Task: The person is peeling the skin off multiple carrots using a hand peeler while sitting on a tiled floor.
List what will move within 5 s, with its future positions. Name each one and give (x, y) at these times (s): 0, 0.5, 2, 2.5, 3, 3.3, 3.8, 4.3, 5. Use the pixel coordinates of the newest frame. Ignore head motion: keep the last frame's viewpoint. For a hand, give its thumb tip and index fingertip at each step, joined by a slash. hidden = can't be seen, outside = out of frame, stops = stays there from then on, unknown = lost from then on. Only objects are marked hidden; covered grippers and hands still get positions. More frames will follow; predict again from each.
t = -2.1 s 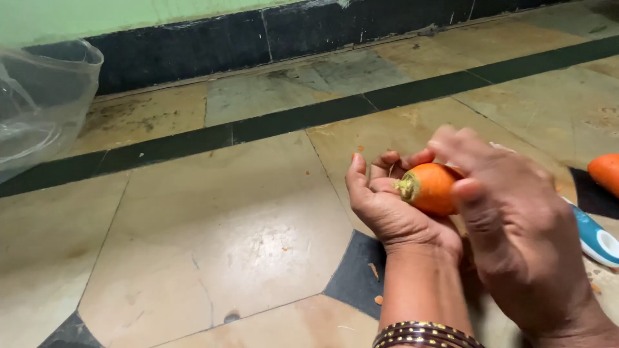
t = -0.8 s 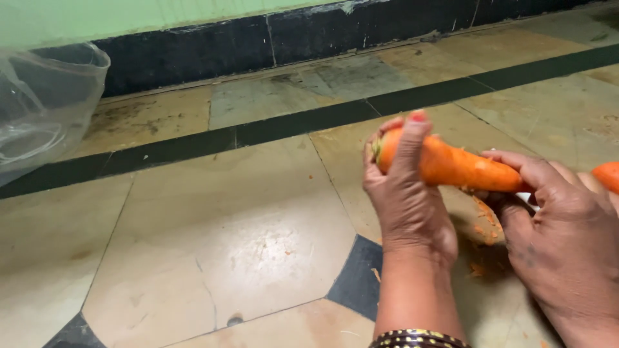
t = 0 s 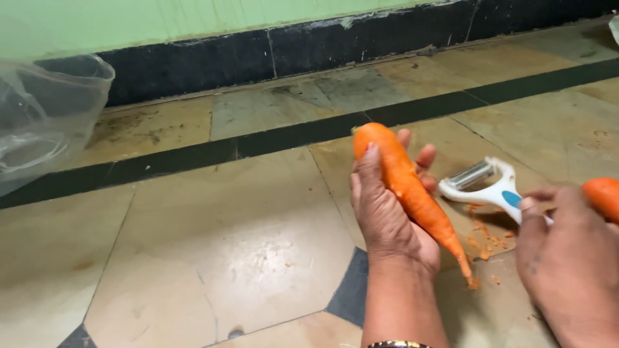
orange carrot with green stem stub: (411, 193) (412, 178) (426, 193) (434, 197) (405, 198) (445, 246) (457, 233) (424, 220) (463, 206)
white and teal hand peeler: (498, 193) (483, 212) (508, 239) (484, 226) (504, 221) (540, 204) (525, 222) (492, 231) (530, 220)
left hand: (364, 148)/(374, 139) (376, 156)/(392, 151) (402, 165)/(428, 172) (418, 165)/(420, 167) (356, 183)/(387, 168) (427, 210)/(432, 214) (436, 218)/(422, 200) (402, 204)/(392, 186) (474, 213)/(447, 199)
right hand: (527, 200)/(537, 193) (503, 191)/(476, 185) (512, 256)/(489, 252) (487, 269)/(502, 245) (492, 267)/(511, 232) (525, 252)/(537, 204) (512, 247)/(507, 211) (490, 264)/(488, 239) (516, 254)/(534, 214)

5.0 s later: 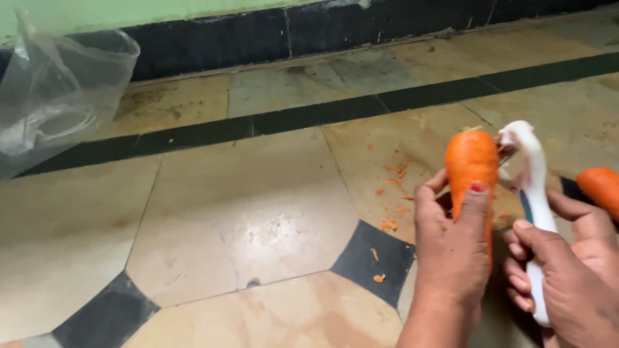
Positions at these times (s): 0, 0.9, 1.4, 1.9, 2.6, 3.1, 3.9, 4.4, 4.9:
orange carrot with green stem stub: (474, 179) (453, 169) (426, 194) (455, 165) (420, 162) (435, 177) (417, 178) (417, 181) (411, 182)
white and teal hand peeler: (534, 193) (514, 192) (490, 209) (529, 190) (525, 181) (494, 184) (536, 173) (493, 199) (524, 175)
left hand: (482, 184)/(460, 173) (458, 174)/(437, 160) (404, 177)/(396, 175) (449, 166)/(446, 150) (394, 169)/(410, 138) (395, 163)/(433, 148) (366, 166)/(395, 143) (382, 170)/(414, 152) (352, 177)/(384, 153)
right hand: (521, 227)/(544, 193) (521, 219)/(519, 197) (519, 227)/(506, 216) (542, 222)/(540, 204) (526, 222)/(550, 204) (517, 219)/(522, 196) (546, 203)/(542, 183) (505, 217)/(506, 193) (531, 209)/(543, 180)

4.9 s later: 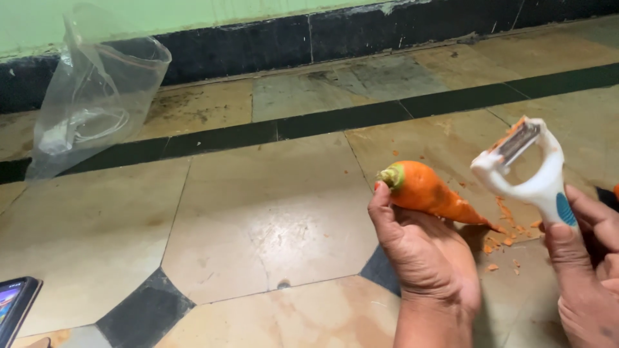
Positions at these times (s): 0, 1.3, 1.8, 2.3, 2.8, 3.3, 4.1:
orange carrot with green stem stub: (433, 195) (420, 181) (428, 181) (422, 188) (410, 188) (430, 184) (467, 189)
white and teal hand peeler: (546, 189) (508, 202) (507, 198) (501, 196) (482, 220) (546, 212) (519, 206)
left hand: (373, 189)/(404, 164) (364, 193)/(443, 155) (374, 188)/(424, 156) (379, 186)/(424, 159) (354, 199)/(420, 165) (361, 192)/(403, 151) (432, 172)/(450, 138)
right hand: (555, 225)/(566, 194) (528, 222)/(527, 192) (531, 221)/(521, 194) (528, 223)/(519, 200) (515, 235)/(501, 204) (582, 234)/(566, 215) (519, 246)/(531, 210)

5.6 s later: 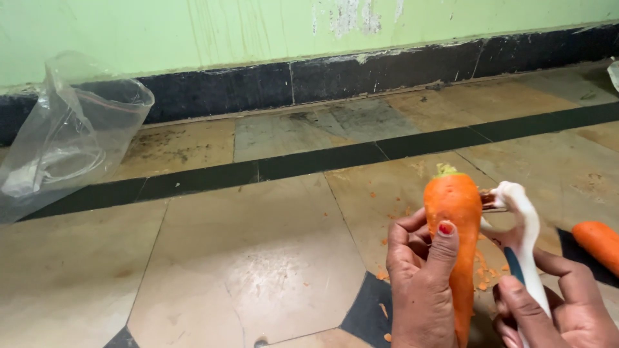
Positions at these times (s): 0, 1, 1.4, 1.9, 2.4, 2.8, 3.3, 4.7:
orange carrot with green stem stub: (460, 232) (438, 238) (442, 246) (452, 239) (445, 248) (437, 242) (437, 246) (427, 236)
white and teal hand peeler: (522, 251) (497, 261) (499, 267) (500, 266) (489, 264) (491, 262) (487, 258) (483, 261)
left hand: (449, 223)/(439, 212) (405, 224)/(430, 212) (407, 228)/(414, 214) (451, 231)/(429, 208) (442, 228)/(419, 216) (434, 229)/(414, 216) (421, 224)/(417, 212) (419, 227)/(404, 204)
right hand: (509, 286)/(527, 264) (490, 298)/(501, 274) (496, 303)/(506, 264) (496, 302)/(504, 262) (488, 303)/(497, 262) (493, 303)/(500, 255) (486, 301)/(493, 257) (485, 306)/(495, 267)

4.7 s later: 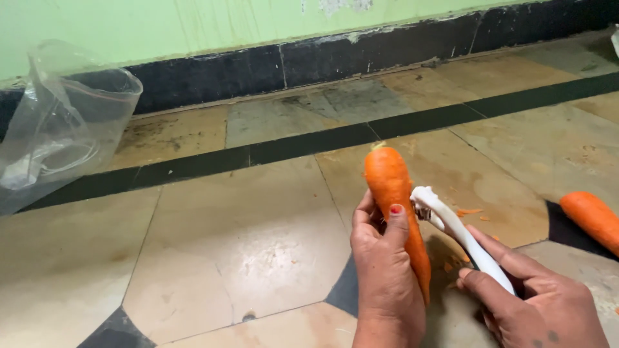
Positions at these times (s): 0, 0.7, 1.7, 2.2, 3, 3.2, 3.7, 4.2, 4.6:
orange carrot with green stem stub: (402, 213) (403, 217) (414, 219) (419, 222) (434, 217) (439, 218) (413, 225) (358, 217) (364, 210)
white and teal hand peeler: (464, 237) (464, 240) (474, 227) (470, 228) (466, 219) (464, 211) (461, 229) (473, 249) (453, 246)
left hand: (394, 204)/(381, 182) (396, 208)/(386, 185) (398, 202)/(398, 195) (407, 210)/(400, 199) (429, 208)/(399, 196) (429, 206)/(405, 198) (403, 211)/(396, 198) (345, 213)/(340, 184) (359, 213)/(349, 185)
right hand: (466, 281)/(476, 242) (466, 284)/(473, 240) (479, 266)/(485, 228) (472, 265)/(474, 229) (474, 256)/(473, 225) (491, 239)/(482, 220) (473, 264)/(481, 229) (502, 295)/(499, 253) (458, 278)/(480, 240)

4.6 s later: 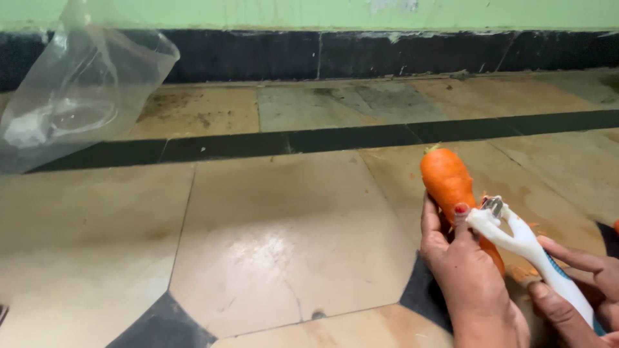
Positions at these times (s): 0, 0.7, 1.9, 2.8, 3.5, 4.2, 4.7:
orange carrot with green stem stub: (458, 201) (582, 232) (484, 214) (546, 227) (560, 221) (618, 247) (511, 219)
white and teal hand peeler: (527, 246) outside (550, 246) (606, 243) (569, 257) outside (600, 236)
left hand: (458, 203)/(439, 176) (604, 236)/(544, 199) (477, 205)/(461, 192) (527, 221)/(516, 209) (571, 206)/(529, 195) outside/(572, 216) (486, 209)/(506, 205)
right hand: (535, 277)/(555, 243) (617, 261)/(616, 232) (568, 281)/(576, 240) (605, 289)/(615, 251) (585, 308)/(582, 262) outside outside

